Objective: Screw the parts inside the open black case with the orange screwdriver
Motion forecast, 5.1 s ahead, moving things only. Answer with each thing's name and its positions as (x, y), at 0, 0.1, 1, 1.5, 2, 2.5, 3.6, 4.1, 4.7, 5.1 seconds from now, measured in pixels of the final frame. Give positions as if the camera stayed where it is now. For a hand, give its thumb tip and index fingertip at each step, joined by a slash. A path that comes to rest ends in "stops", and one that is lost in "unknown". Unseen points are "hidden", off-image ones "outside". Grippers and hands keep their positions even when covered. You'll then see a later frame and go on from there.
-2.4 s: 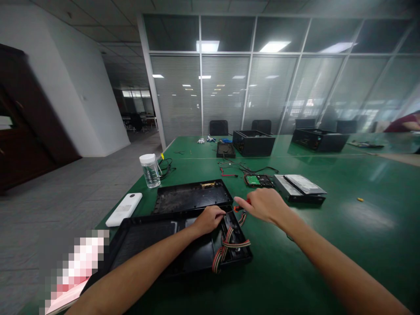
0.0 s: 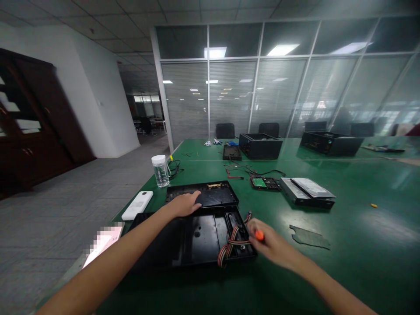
orange-handled screwdriver: (259, 235) (248, 270) (252, 229) (254, 215) (259, 206) (258, 206) (257, 206) (257, 197) (255, 197) (249, 208)
black case panel with ribbon cables: (187, 238) (186, 239) (187, 193) (188, 196) stops
black case cover with brass-colored part: (202, 195) (201, 196) (194, 221) (192, 236) stops
left hand: (200, 207)/(201, 197) (200, 206)/(199, 200) (191, 256)/(192, 256) (201, 264)/(196, 257) (229, 217)/(232, 217) (228, 226)/(233, 220) (230, 212)/(231, 216) (231, 213)/(230, 216) (230, 213)/(230, 217) (228, 214)/(230, 210)
right hand: (253, 243)/(250, 239) (253, 264)/(244, 255) (235, 214)/(229, 210) (261, 211)/(252, 207) (264, 207)/(257, 202) (262, 208)/(255, 204) (261, 207)/(254, 203) (260, 204)/(260, 198) (267, 194)/(265, 198) (256, 202)/(257, 207)

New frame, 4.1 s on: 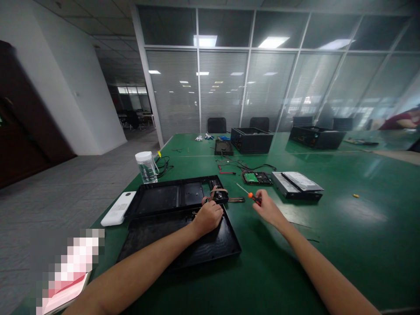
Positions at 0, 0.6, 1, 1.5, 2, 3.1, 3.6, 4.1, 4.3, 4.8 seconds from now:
orange-handled screwdriver: (251, 195) (250, 196) (243, 208) (241, 208) (233, 204) (219, 195) (251, 192) (254, 217) (247, 289) (248, 271)
black case cover with brass-colored part: (182, 238) (182, 238) (182, 238) (182, 238) (182, 238) (182, 238) (182, 238) (182, 238) (183, 245) (189, 243)
left hand: (224, 213)/(222, 217) (222, 214)/(223, 218) (220, 215)/(223, 211) (221, 215)/(224, 205) (221, 215)/(223, 207) (220, 215)/(222, 208) (223, 218)/(226, 213) (223, 221)/(226, 214) (202, 204)/(199, 199) (191, 211)/(192, 205)
right hand: (254, 203)/(254, 196) (262, 193)/(260, 196) (251, 202)/(252, 206) (249, 202)/(248, 206) (239, 194)/(242, 198) (218, 190)/(228, 189) (261, 185)/(256, 192) (242, 224)/(240, 225) (250, 282)/(239, 270) (256, 269)/(245, 263)

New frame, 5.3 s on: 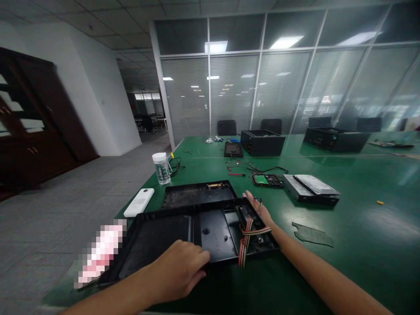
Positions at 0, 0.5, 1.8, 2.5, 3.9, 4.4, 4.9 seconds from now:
orange-handled screwdriver: (262, 221) (267, 195) (252, 200) (259, 190) (238, 200) (233, 197) (234, 198)
left hand: (201, 274)/(202, 270) (211, 241)/(214, 231) (232, 208)/(236, 208) (232, 211)/(235, 212) stops
right hand: (251, 208)/(245, 200) (269, 199)/(269, 199) (249, 202)/(250, 207) (269, 191)/(268, 190) (242, 194)/(241, 192) (226, 187)/(237, 188) (231, 184)/(241, 185)

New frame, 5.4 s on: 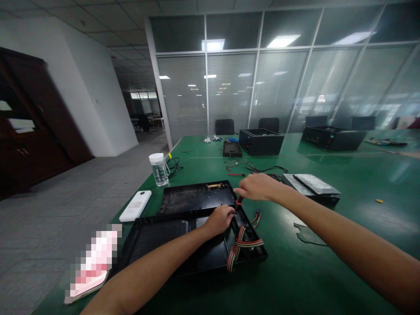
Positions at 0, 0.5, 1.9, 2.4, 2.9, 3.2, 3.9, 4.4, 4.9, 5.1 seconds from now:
orange-handled screwdriver: (239, 203) (275, 184) (259, 246) (253, 217) (266, 203) (262, 204) (261, 204) (263, 201) (262, 186) (259, 183)
black case panel with ribbon cables: (191, 242) (191, 242) (194, 232) (190, 202) stops
black case cover with brass-colored part: (198, 199) (198, 199) (196, 192) (194, 253) (200, 242) stops
left hand: (233, 216)/(235, 216) (234, 214)/(238, 215) (215, 222)/(208, 218) (210, 299)/(208, 291) (231, 226)/(233, 221) (232, 223)/(229, 221) (237, 217)/(236, 218) (239, 216)/(239, 218) stops
right hand: (236, 190)/(245, 191) (285, 193)/(279, 193) (264, 245)/(257, 240) (256, 210)/(247, 203) (270, 204)/(265, 201) (266, 205)/(260, 202) (263, 205)/(257, 203) (263, 201)/(258, 199) (264, 198)/(266, 192) (273, 188)/(273, 185)

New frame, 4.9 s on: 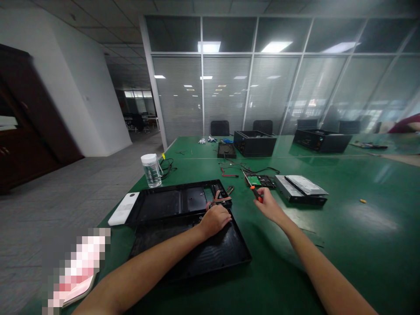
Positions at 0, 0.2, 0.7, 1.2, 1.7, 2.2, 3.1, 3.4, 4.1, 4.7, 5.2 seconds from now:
orange-handled screwdriver: (253, 188) (250, 185) (247, 208) (245, 209) (244, 209) (244, 209) (230, 206) (230, 205) (281, 183) (256, 294) (252, 267)
black case cover with brass-colored part: (191, 248) (191, 248) (191, 248) (191, 248) (191, 248) (191, 248) (191, 248) (191, 248) (190, 246) (191, 257) (196, 250)
left hand: (232, 220)/(231, 220) (231, 220)/(230, 223) (228, 221)/(229, 216) (229, 222)/(230, 216) (229, 221)/(230, 218) (229, 221)/(230, 215) (229, 222)/(229, 218) (229, 222)/(229, 217) (232, 233)/(233, 229) (209, 213)/(208, 207) (200, 222)/(200, 217)
right hand: (255, 200)/(257, 194) (264, 190)/(264, 187) (257, 196)/(256, 202) (254, 197)/(254, 203) (254, 197)/(254, 203) (254, 197)/(253, 203) (225, 195)/(236, 195) (227, 197)/(235, 193) (276, 194)/(275, 195) (274, 299)/(252, 281) (260, 266)/(252, 261)

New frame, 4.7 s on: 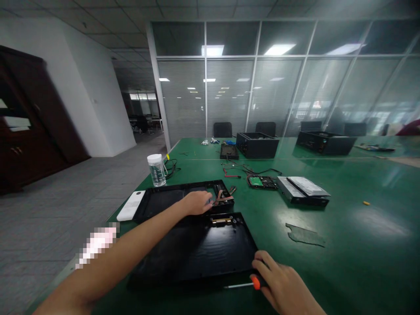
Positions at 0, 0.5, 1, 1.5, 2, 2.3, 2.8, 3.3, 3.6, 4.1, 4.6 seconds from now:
orange-handled screwdriver: (256, 283) (253, 260) (251, 224) (249, 200) (243, 206) (243, 207) (245, 201) (247, 199) (256, 189) (251, 192) (255, 205)
black case panel with ribbon cables: (186, 199) (188, 198) (190, 245) (188, 236) (189, 237) (188, 237) (183, 240) stops
black case cover with brass-colored part: (196, 249) (201, 243) (198, 216) (196, 196) stops
left hand: (213, 209)/(212, 204) (205, 216)/(204, 212) (204, 290)/(204, 285) (213, 244)/(204, 242) (211, 213)/(210, 214) (211, 213)/(209, 214) (225, 213)/(227, 209) (226, 213)/(227, 215) (225, 213)/(225, 215) (224, 216)/(224, 218) (224, 215)/(230, 215)
right hand: (273, 287)/(253, 271) (261, 259)/(253, 255) unknown

